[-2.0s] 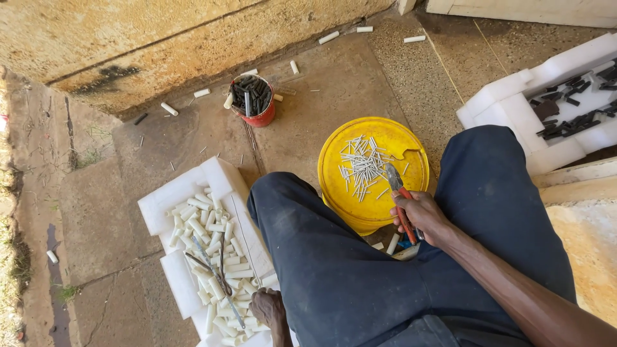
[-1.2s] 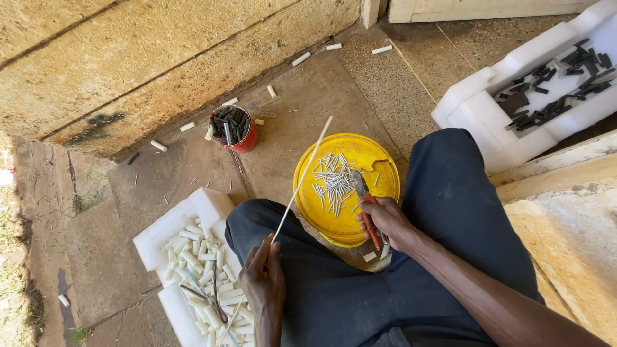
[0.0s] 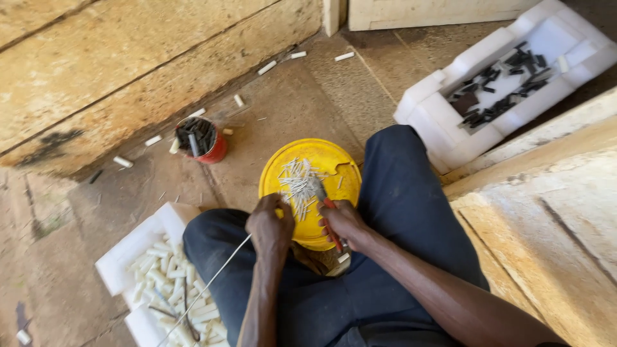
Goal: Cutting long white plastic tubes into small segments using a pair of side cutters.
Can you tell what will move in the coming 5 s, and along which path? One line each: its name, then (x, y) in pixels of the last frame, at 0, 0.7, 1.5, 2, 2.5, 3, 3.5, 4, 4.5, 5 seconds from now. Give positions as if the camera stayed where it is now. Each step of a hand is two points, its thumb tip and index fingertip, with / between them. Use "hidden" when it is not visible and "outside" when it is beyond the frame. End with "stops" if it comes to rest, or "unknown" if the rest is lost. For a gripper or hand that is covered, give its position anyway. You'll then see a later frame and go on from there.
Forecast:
red-handled side cutters: (326, 207) (311, 210) (311, 207) (317, 206) (320, 204) (312, 206) stops
long thin white plastic tube: (221, 270) (239, 245) (237, 243) (212, 265) (212, 265) (197, 272) (192, 268) (191, 271) (186, 272) (186, 274)
left hand: (282, 202)/(280, 197) (280, 198)/(267, 219) (273, 203)/(272, 200) (271, 199)/(273, 197) (269, 205)/(269, 204) (276, 206)/(275, 206) (283, 197)/(282, 200) (284, 199)/(284, 200) (290, 198)/(284, 203) (290, 197)/(290, 200)
right hand: (322, 209)/(324, 209) (306, 221)/(318, 227) (307, 219)/(315, 223) (315, 218)/(318, 222) (318, 213)/(321, 217) (315, 209)/(318, 212) (315, 215)/(315, 220) (315, 217)/(319, 221) (312, 220)/(319, 224) (310, 221)/(314, 221)

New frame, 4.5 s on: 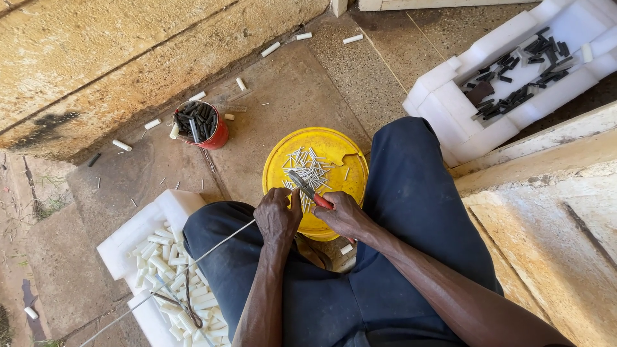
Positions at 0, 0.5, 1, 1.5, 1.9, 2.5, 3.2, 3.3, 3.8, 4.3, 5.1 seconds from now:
red-handled side cutters: (318, 200) (319, 201) (321, 205) (327, 210) (320, 219) (319, 213) (327, 209) (329, 209) (319, 209) stops
long thin white plastic tube: (190, 266) (190, 268) (179, 278) (188, 277) (189, 276) (192, 273) (199, 276) (199, 275) (197, 273) (184, 278) (185, 275)
left hand: (296, 190)/(290, 195) (295, 189)/(296, 192) (297, 194)/(298, 195) (292, 194)/(293, 195) (290, 187)/(291, 189) (288, 185)/(288, 188) (275, 188)/(276, 188) (276, 189)/(276, 188) (284, 193)/(286, 191) (293, 194)/(294, 196) (296, 192)/(295, 196)
right hand: (318, 213)/(325, 216) (316, 214)/(320, 213) (318, 215)/(320, 219) (326, 221)/(327, 219) (323, 203)/(313, 222) (318, 203)/(310, 215) (326, 203)/(320, 213) (325, 206)/(321, 211) (317, 218)/(316, 222) (312, 213)/(316, 221) (315, 213)/(318, 221)

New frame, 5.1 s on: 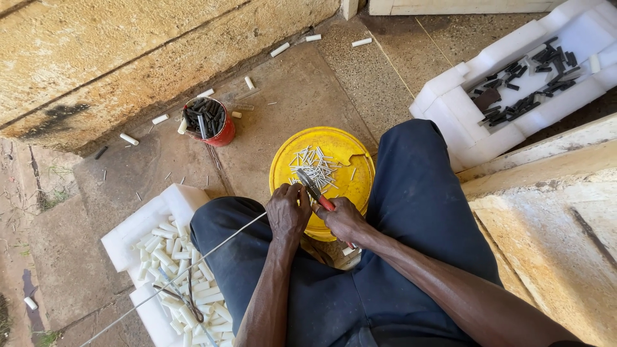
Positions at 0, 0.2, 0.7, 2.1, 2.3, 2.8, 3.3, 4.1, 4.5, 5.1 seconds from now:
red-handled side cutters: (323, 200) (323, 202) (329, 205) (336, 199) (331, 207) (336, 200) (324, 204) (320, 200) stops
long thin white plastic tube: (193, 265) (189, 266) (198, 265) (189, 262) (189, 263) (194, 266) (187, 266) (176, 267) stops
left hand: (303, 187)/(302, 191) (302, 187)/(302, 193) (293, 184)/(295, 192) (299, 182)/(288, 189) (296, 183)/(291, 190) (285, 187)/(283, 187) (290, 186)/(292, 186) (297, 188)/(300, 188) stops
right hand: (321, 209)/(324, 217) (321, 214)/(321, 216) (325, 214)/(330, 220) (334, 212)/(331, 214) (330, 199)/(324, 206) (332, 199)/(331, 203) (320, 212)/(320, 217) stops

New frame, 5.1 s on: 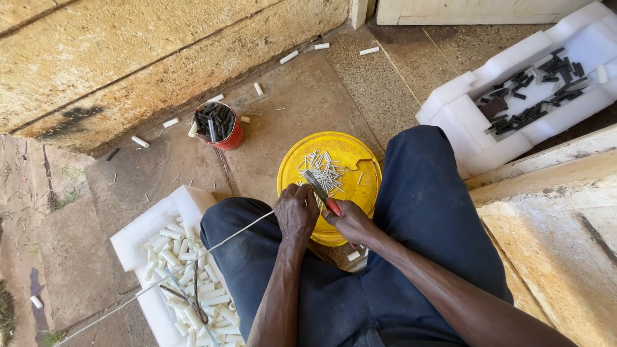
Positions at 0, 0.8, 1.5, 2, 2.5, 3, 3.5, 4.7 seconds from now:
long thin white plastic tube: (185, 265) (182, 263) (188, 266) (195, 254) (205, 259) (190, 262) (188, 263) (182, 263)
left hand: (309, 189)/(311, 190) (299, 187)/(301, 187) (299, 187)/(296, 190) (300, 186)/(300, 189) (297, 185)/(297, 187) (304, 190)/(307, 190) (310, 191)/(310, 192) (310, 189)/(311, 192)
right hand: (327, 215)/(331, 222) (332, 212)/(328, 220) (337, 217)/(339, 204) (338, 216)/(340, 211) (329, 202)/(328, 209) (322, 213)/(325, 221) (322, 214)/(324, 219) (327, 215)/(328, 219)

